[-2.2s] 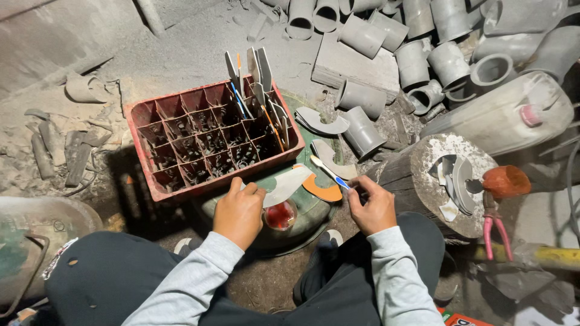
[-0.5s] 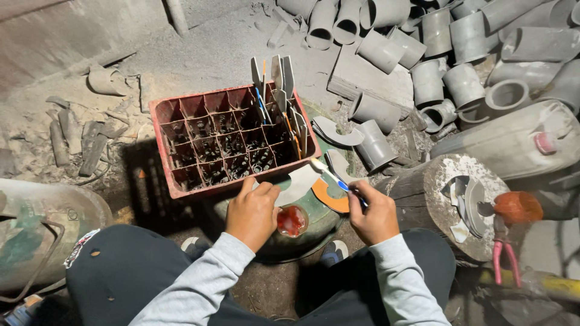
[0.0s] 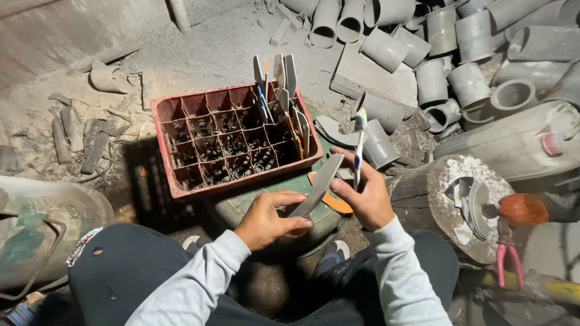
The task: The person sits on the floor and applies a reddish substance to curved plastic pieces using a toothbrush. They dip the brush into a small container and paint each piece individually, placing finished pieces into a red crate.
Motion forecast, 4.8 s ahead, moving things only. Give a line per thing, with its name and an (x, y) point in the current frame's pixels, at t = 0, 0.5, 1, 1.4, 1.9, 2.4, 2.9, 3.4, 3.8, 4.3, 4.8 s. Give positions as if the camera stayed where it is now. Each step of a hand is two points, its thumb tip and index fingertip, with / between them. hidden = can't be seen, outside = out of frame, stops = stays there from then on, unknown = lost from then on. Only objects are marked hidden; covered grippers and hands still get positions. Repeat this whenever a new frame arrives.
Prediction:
blue and white toothbrush: (359, 149) (351, 122) (297, 66) (260, 88) (255, 112) (278, 85) (393, 161) (409, 157) (339, 197) (304, 219) (317, 219)
grey curved plastic piece: (319, 187) (306, 172) (276, 116) (262, 110) (267, 123) (272, 134) stops
orange curved plastic piece: (333, 201) (333, 201) (333, 201) (333, 201) (333, 201) (333, 201) (340, 206) (338, 206) (282, 181) (266, 185) (273, 185)
left hand: (309, 225)/(306, 199) (305, 212)/(304, 191) (224, 135)/(193, 114) (230, 135)/(206, 114) (233, 138)/(211, 119) (254, 153)/(247, 141) (328, 198)/(328, 197) (325, 201)/(327, 201) (282, 211)/(282, 189) (263, 200)/(265, 184) (268, 203)/(273, 186)
right hand: (336, 186)/(337, 158) (320, 156)/(322, 136) (283, 108)/(283, 87) (270, 119)/(263, 105) (274, 128)/(268, 111) (283, 111)/(283, 88) (385, 174)/(392, 165) (406, 170)/(408, 166) (352, 210)/(354, 196) (321, 233)/(320, 220) (328, 233)/(331, 222)

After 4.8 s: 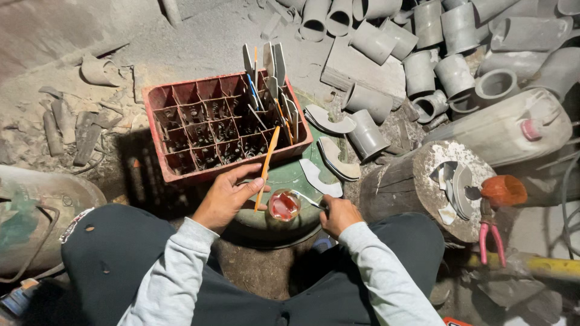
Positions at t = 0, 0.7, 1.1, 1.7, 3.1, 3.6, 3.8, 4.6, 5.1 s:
blue and white toothbrush: (311, 201) (319, 232) (332, 179) (338, 180) (335, 185) (361, 172) (340, 175) (329, 186) (336, 177)
orange curved plastic piece: (266, 168) (264, 167) (287, 179) (297, 185) (298, 182) (300, 180) (304, 180) (302, 188) (303, 179)
left hand: (261, 181)/(266, 167) (256, 180)/(264, 167) (278, 185)/(294, 189) (283, 189)/(302, 195) (281, 187)/(302, 196) (285, 191)/(304, 196) (288, 194)/(305, 195) (286, 199)/(304, 201) (289, 195)/(306, 193)
right hand: (321, 214)/(325, 203) (333, 242)/(333, 230) (350, 199)/(348, 198) (344, 193)/(344, 187) (342, 198)/(341, 192) (367, 187)/(367, 184) (349, 193)/(347, 187) (337, 197)/(336, 191) (348, 195)/(348, 189)

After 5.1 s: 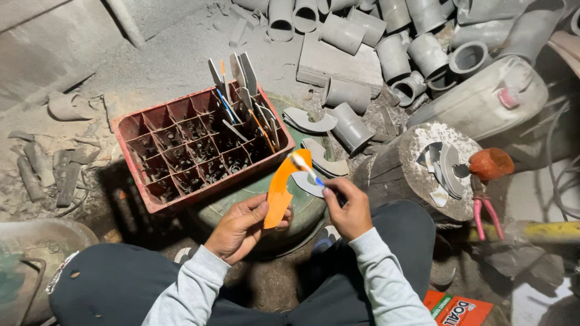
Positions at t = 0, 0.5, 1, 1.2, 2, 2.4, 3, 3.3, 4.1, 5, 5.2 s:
blue and white toothbrush: (314, 177) (306, 195) (329, 188) (329, 194) (285, 208) (298, 211) (325, 205) (327, 189) (321, 192) (327, 187) (305, 203)
orange curved plastic piece: (279, 186) (267, 180) (280, 186) (295, 212) (266, 187) (270, 190) (271, 193) (275, 197) (285, 201) stops
left hand: (265, 204)/(285, 199) (276, 214)/(281, 188) (272, 213)/(253, 171) (267, 241)/(267, 180) (245, 213)/(248, 192) (249, 213)/(254, 196) (248, 216)/(254, 201) (254, 218)/(259, 206) (258, 223)/(267, 208) (264, 221)/(267, 205) (265, 221)/(268, 206)
right hand: (329, 193)/(328, 187) (287, 226)/(294, 203) (312, 222)/(313, 207) (334, 225)/(334, 207) (304, 211)/(297, 203) (311, 222)/(310, 207) (342, 215)/(341, 207) (335, 206)/(334, 194) (331, 205)/(327, 196) (336, 198)/(335, 186) (327, 211)/(323, 199)

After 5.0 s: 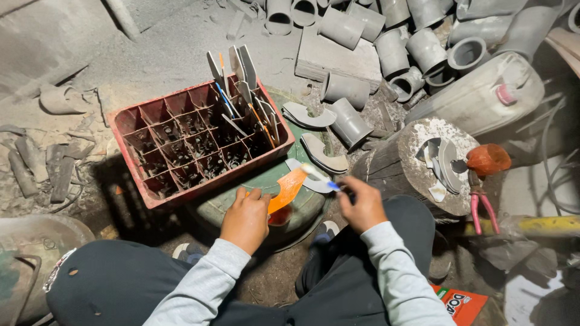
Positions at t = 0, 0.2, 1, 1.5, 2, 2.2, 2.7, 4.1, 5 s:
blue and white toothbrush: (328, 182) (306, 199) (316, 186) (306, 208) (360, 154) (346, 148) (316, 172) (328, 187) (308, 200)
orange curved plastic piece: (285, 194) (285, 194) (286, 192) (277, 186) (304, 191) (291, 188) (257, 169) (264, 201) (277, 215)
left hand: (265, 217)/(268, 201) (265, 216)/(268, 202) (267, 215)/(269, 198) (264, 213)/(264, 193) (292, 233)/(301, 219) (281, 220)/(298, 213) (250, 201)/(271, 192) (257, 222)/(278, 214) (266, 233)/(289, 227)
right hand: (338, 193)/(336, 182) (328, 206)/(324, 194) (334, 197)/(332, 187) (325, 221)/(320, 209) (353, 180)/(344, 169) (353, 170)/(342, 164) (325, 178)/(323, 171) (350, 204)/(347, 195) (335, 206)/(327, 194)

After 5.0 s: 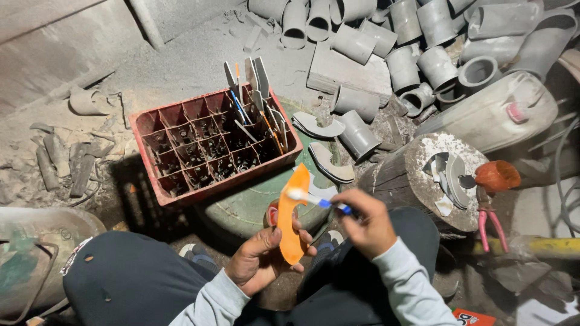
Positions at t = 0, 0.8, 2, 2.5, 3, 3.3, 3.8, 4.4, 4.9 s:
blue and white toothbrush: (319, 201) (325, 194) (326, 182) (319, 198) (352, 159) (305, 215) (341, 195) (316, 212) (330, 213)
orange curved plastic piece: (288, 213) (274, 179) (281, 203) (273, 200) (277, 206) (280, 205) (275, 207) (274, 198) (307, 230)
left hand: (277, 228)/(300, 225) (271, 209)/(286, 195) (268, 221)/(293, 219) (260, 219)/(288, 215) (261, 229)/(290, 224) (264, 222)/(292, 223) (263, 226)/(289, 224) (285, 232)/(296, 207) (275, 247)/(301, 206)
right hand: (345, 209)/(338, 197) (336, 195)/(334, 183) (337, 195)/(331, 184) (333, 209)/(327, 196) (362, 177)/(360, 165) (332, 228)/(318, 211) (354, 205)/(347, 193) (297, 243)/(302, 210) (353, 238)/(336, 208)

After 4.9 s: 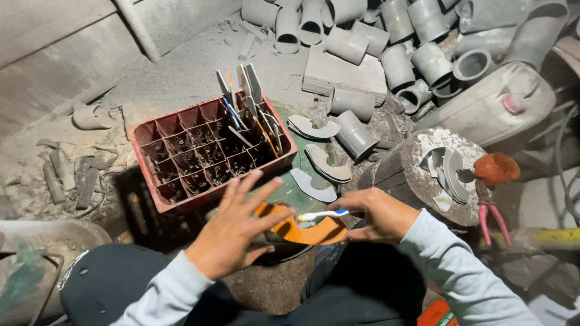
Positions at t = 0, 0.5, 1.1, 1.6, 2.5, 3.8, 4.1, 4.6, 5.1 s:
blue and white toothbrush: (324, 215) (327, 169) (291, 210) (314, 233) (288, 216) (318, 189) (315, 197) (309, 203) (327, 167)
orange curved plastic piece: (301, 233) (281, 213) (266, 196) (263, 194) (269, 198) (278, 207) (274, 204) (276, 206) (242, 172)
left hand: (270, 252)/(293, 209) (251, 234)/(263, 213) (244, 219)/(246, 198) (244, 218)/(247, 197) (249, 219)/(252, 200) (251, 220)/(259, 204) (251, 223)/(257, 202) (253, 226)/(260, 204) (211, 192)/(223, 170)
right hand: (347, 239)/(329, 210) (330, 204)/(327, 170) (312, 217)/(302, 203) (334, 236)/(326, 225) (315, 223)/(305, 208) (338, 198)/(329, 185) (336, 208)/(327, 196) (333, 207)/(323, 195) (344, 180)/(341, 169)

